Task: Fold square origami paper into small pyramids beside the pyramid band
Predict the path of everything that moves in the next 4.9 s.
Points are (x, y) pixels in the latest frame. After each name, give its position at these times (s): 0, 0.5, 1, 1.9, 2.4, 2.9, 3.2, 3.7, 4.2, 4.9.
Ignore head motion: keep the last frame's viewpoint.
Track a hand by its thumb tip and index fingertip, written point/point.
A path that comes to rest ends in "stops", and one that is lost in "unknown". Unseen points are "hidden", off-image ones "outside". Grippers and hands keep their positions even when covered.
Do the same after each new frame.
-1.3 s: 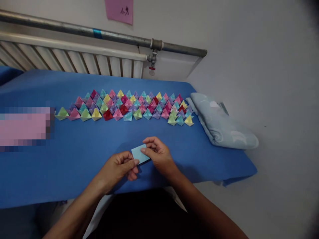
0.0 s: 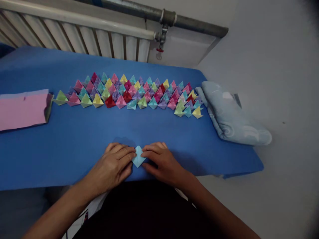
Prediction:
left hand: (131, 161)/(140, 155) (132, 161)/(137, 158) (132, 159)/(139, 158) (136, 159)/(140, 155) (136, 151)/(138, 151) (137, 149)/(142, 146) (137, 149)/(140, 147) (137, 149)/(141, 145) (136, 149)/(141, 142) (138, 148)/(141, 146)
right hand: (144, 163)/(140, 158) (144, 161)/(141, 159) (144, 161)/(139, 159) (146, 156)/(144, 158) (145, 152)/(143, 155) (145, 150)/(144, 154) (145, 150)/(145, 153) (144, 150)/(145, 153) (145, 150)/(145, 154) (144, 151)/(144, 155)

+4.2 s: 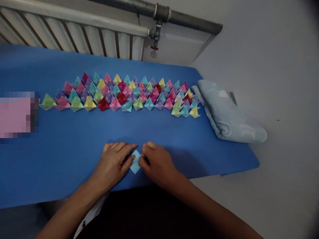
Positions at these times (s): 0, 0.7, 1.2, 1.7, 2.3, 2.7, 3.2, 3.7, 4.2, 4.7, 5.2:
left hand: (134, 154)/(138, 146) (135, 154)/(138, 151) (136, 155)/(138, 151) (135, 152)/(135, 153) (135, 153)/(135, 152) (134, 153)/(134, 153) (122, 154)/(124, 153) (127, 156)/(125, 161) (123, 158)/(123, 159) (118, 169)/(130, 159) (125, 165)/(130, 161)
right hand: (142, 155)/(143, 159) (142, 155)/(142, 161) (142, 156)/(142, 162) (143, 155)/(143, 159) (145, 157)/(145, 158) (144, 156)/(141, 155) (138, 156)/(136, 157) (136, 156)/(136, 157) (134, 158)/(136, 157) (134, 158)/(135, 156) (147, 156)/(149, 155)

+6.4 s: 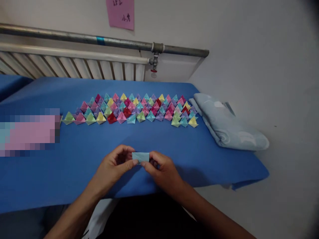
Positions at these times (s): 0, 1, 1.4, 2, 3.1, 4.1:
light blue folded origami paper: (141, 157) (139, 172) (138, 172) (139, 170) (139, 167) (137, 168)
left hand: (137, 160)/(135, 155) (133, 178)/(140, 173) (132, 178)/(140, 172) (133, 176)/(140, 170) (137, 169)/(139, 170) (139, 170)/(139, 157)
right hand: (142, 162)/(146, 168) (146, 176)/(141, 173) (145, 177)/(141, 173) (147, 171)/(144, 172) (145, 167)/(145, 170) (145, 167)/(145, 169)

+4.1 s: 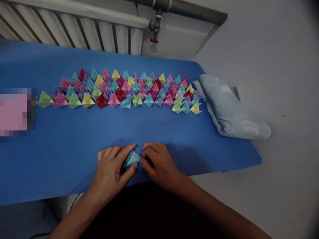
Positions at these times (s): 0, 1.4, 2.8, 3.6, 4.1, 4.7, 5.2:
left hand: (135, 161)/(135, 147) (131, 156)/(132, 157) (131, 155)/(129, 156) (122, 163)/(122, 165) (121, 169)/(125, 164) (113, 175)/(127, 165) (113, 176)/(126, 165)
right hand: (142, 157)/(142, 160) (141, 156)/(141, 159) (135, 158)/(136, 162) (135, 158)/(136, 163) (130, 159)/(134, 161) (131, 158)/(135, 161) (137, 158)/(138, 162)

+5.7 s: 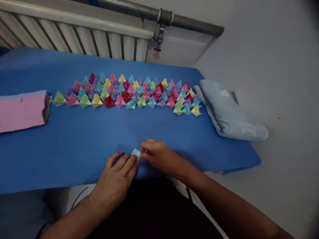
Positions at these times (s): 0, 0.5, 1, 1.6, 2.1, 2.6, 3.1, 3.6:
light blue folded origami paper: (136, 153) (137, 154) (138, 156) (141, 153) (142, 151) (140, 147) (140, 138) (137, 134)
left hand: (127, 169)/(140, 159) (122, 171)/(135, 161) (128, 166)/(136, 161) (138, 154)/(141, 151) (139, 153)/(140, 151) (138, 149)/(139, 147) (134, 142)/(137, 141) (134, 133)/(134, 131)
right hand: (145, 153)/(146, 157) (149, 153)/(151, 157) (147, 154)/(148, 156) (153, 149)/(153, 150) (146, 153)/(148, 148) (141, 148)/(142, 143) (142, 141)/(137, 128) (140, 133)/(138, 132)

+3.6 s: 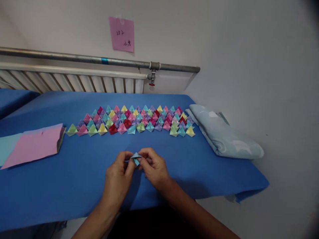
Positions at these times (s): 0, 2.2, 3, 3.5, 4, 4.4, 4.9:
light blue folded origami paper: (136, 158) hidden hidden (134, 165) (135, 172) (138, 175) (139, 178)

